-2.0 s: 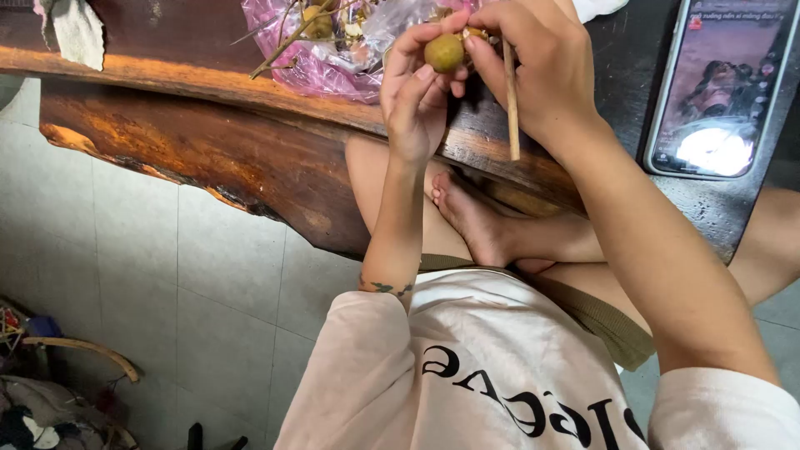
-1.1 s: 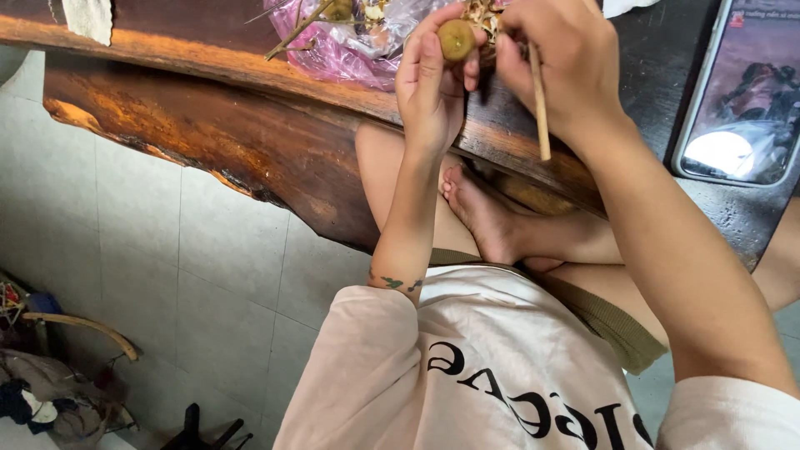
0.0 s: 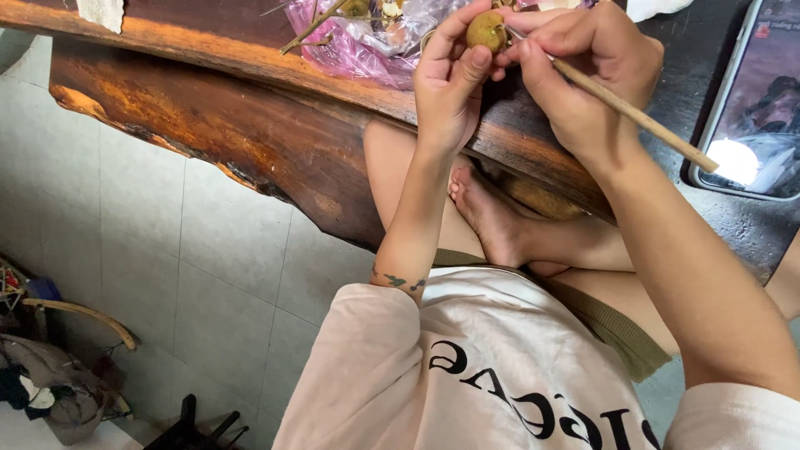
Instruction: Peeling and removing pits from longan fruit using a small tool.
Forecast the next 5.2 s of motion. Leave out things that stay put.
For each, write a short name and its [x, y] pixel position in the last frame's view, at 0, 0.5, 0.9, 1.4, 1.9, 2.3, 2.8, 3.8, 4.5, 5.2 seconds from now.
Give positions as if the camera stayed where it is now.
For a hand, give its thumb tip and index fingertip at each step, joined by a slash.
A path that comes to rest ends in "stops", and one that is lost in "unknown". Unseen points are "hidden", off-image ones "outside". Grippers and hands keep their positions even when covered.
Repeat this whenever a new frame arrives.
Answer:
round yellow-brown longan: [486, 34] [486, 34] [489, 35] [488, 33] [489, 30] [486, 25] [484, 25] [486, 26] [474, 17] [492, 32]
wooden-handled pitting tool: [611, 100] [583, 119] [603, 110] [592, 112] [587, 108] [594, 99] [596, 89] [604, 83] [630, 78] [632, 82]
left hand: [482, 51]/[481, 11] [489, 55]/[479, 10] [487, 57]/[481, 16] [490, 53]/[482, 15] [487, 47]/[485, 4] [482, 40]/[483, 9] [478, 39]/[479, 9] [479, 39]/[480, 9] [456, 32]/outside [482, 45]/[488, 11]
right hand: [530, 39]/[552, 47] [523, 52]/[535, 71] [529, 43]/[544, 55] [526, 52]/[543, 71] [526, 52]/[543, 73] [529, 48]/[543, 63] [526, 41]/[540, 54] [527, 38]/[538, 46] [547, 24]/[561, 11] [524, 49]/[545, 42]

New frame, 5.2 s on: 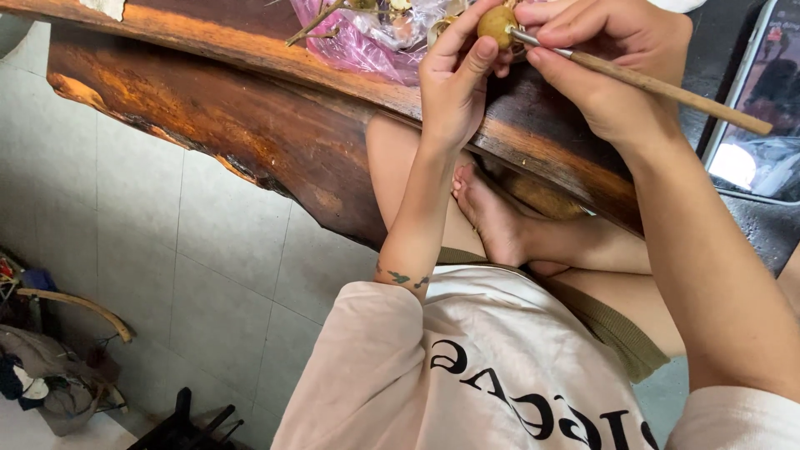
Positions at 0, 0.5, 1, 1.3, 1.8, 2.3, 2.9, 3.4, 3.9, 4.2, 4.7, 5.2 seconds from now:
round yellow-brown longan: [498, 27] [500, 30] [499, 30] [500, 30] [498, 29] [483, 21] [489, 16] [492, 25] [497, 28] [499, 31] [499, 31] [466, 17]
wooden-handled pitting tool: [640, 80] [644, 78] [599, 110] [599, 111] [621, 100] [598, 69] [609, 75] [556, 109] [559, 109] [573, 106] [578, 105] [578, 112]
left hand: [487, 41]/[493, 6] [492, 45]/[498, 11] [494, 44]/[495, 12] [489, 39]/[497, 11] [480, 36]/[494, 10] [464, 35]/[479, 1] [476, 36]/outside [491, 47]/[481, 12] [494, 51]/[486, 15] [497, 52]/[491, 15] [496, 53]/[492, 17] [458, 37]/[460, 9]
right hand: [531, 45]/[553, 39] [534, 46]/[549, 39] [534, 56]/[550, 55] [535, 55]/[551, 54] [553, 45]/[559, 47] [541, 25]/[544, 8] outside [524, 39]/[525, 20] [526, 48]/[535, 34] [527, 51]/[535, 34] [529, 50]/[540, 39] [536, 45]/[551, 43]

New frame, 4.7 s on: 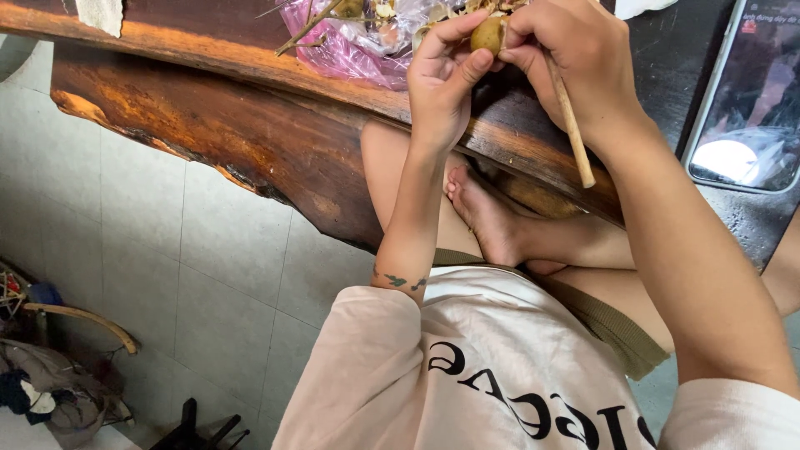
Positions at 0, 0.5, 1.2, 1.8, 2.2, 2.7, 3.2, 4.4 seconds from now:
round yellow-brown longan: [488, 35] [454, 22] [487, 24] [502, 35] [501, 34] [481, 33] [489, 30] [499, 35]
wooden-handled pitting tool: [565, 105] [566, 112] [558, 91] [562, 93] [564, 93] [601, 61] [577, 76] [587, 81]
left hand: [485, 56]/[480, 21] [447, 41]/[449, 14] [482, 52]/[470, 16] [506, 62]/[490, 30] [497, 58]/[485, 26] [459, 51]/[468, 15] [493, 57]/[477, 9] [503, 60]/[489, 16]
right hand: [515, 53]/[525, 42] [522, 48]/[536, 46] [521, 34]/[521, 18] [538, 32]/[542, 33] [541, 28]/[542, 33] [577, 0]/[574, 4] [523, 28]/[522, 7] [531, 19]/[534, 32]

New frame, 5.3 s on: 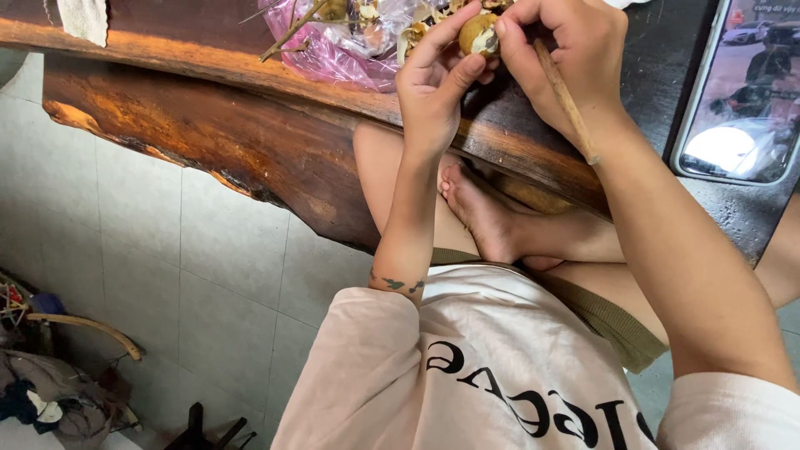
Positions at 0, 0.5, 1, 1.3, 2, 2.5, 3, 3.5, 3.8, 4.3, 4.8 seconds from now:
wooden-handled pitting tool: [561, 93] [570, 90] [574, 87] [571, 86] [565, 84] [541, 118] [519, 120] [584, 80] [574, 72] [575, 73] [581, 74]
left hand: [483, 58]/[472, 14] [473, 58]/[474, 17] [464, 58]/[473, 20] [450, 56]/[472, 20] [452, 49]/[458, 14] [450, 44]/[468, 16] [464, 45]/[478, 20] [450, 43]/[478, 22] [447, 42]/[467, 14] [459, 49]/[470, 15] [450, 43]/[470, 16]
right hand: [508, 20]/[511, 30] [510, 22]/[511, 33] [507, 22]/[510, 36] [532, 13]/[520, 19] [506, 30]/[499, 13] [512, 44]/[505, 32] [522, 48]/[514, 43] [503, 24]/[503, 25] [490, 39]/[488, 20] [495, 24]/[493, 26] [499, 27]/[499, 28]

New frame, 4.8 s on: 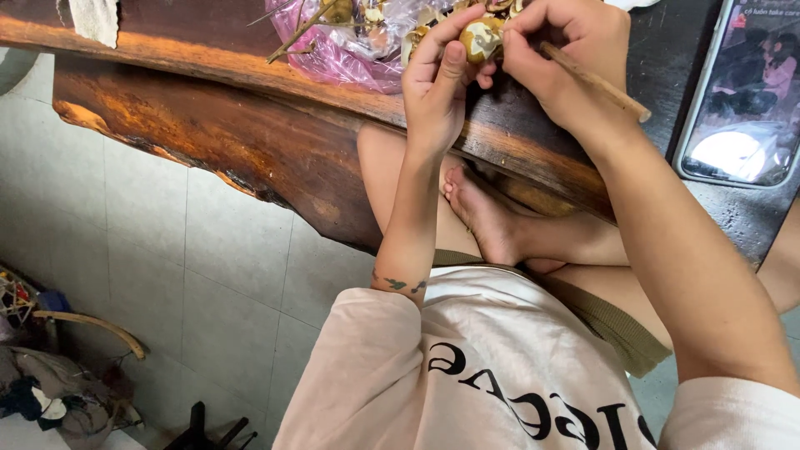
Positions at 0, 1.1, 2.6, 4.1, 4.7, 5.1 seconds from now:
wooden-handled pitting tool: [586, 76] [583, 89] [568, 84] [571, 66] [567, 92] [555, 103]
left hand: [455, 45]/[476, 18] [449, 41]/outside [470, 57]/[464, 10] [478, 60]/[466, 13] [479, 57]/[462, 11] [474, 58]/[459, 6]
right hand: [505, 29]/[505, 30] [513, 16]/[511, 22] [505, 32]/[500, 28] [532, 12]/[530, 12] [517, 33]/[514, 22] [510, 45]/[506, 27]

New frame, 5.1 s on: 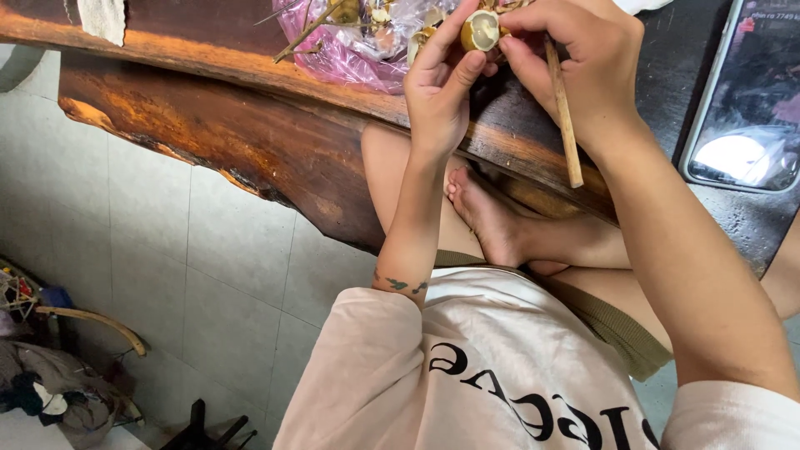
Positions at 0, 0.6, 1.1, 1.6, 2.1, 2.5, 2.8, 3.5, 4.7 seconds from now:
wooden-handled pitting tool: [561, 103] [574, 110] [555, 118] [550, 119] [553, 99] [552, 98] [547, 102] [544, 105] [529, 125]
left hand: [480, 57]/[466, 4] [474, 53]/[487, 16] [470, 52]/[481, 17] [466, 48]/[456, 12] [475, 53]/[464, 11] [483, 56]/[470, 12] [486, 59]/[475, 12] [471, 49]/[464, 13] [472, 49]/[470, 16]
right hand: [517, 44]/[513, 25] [510, 57]/[520, 46] [509, 52]/[521, 46] [503, 52]/[523, 47] [509, 38]/[513, 27] [505, 41]/[518, 32] [515, 41]/[523, 34] [512, 44]/[532, 25] [512, 53]/[519, 40]

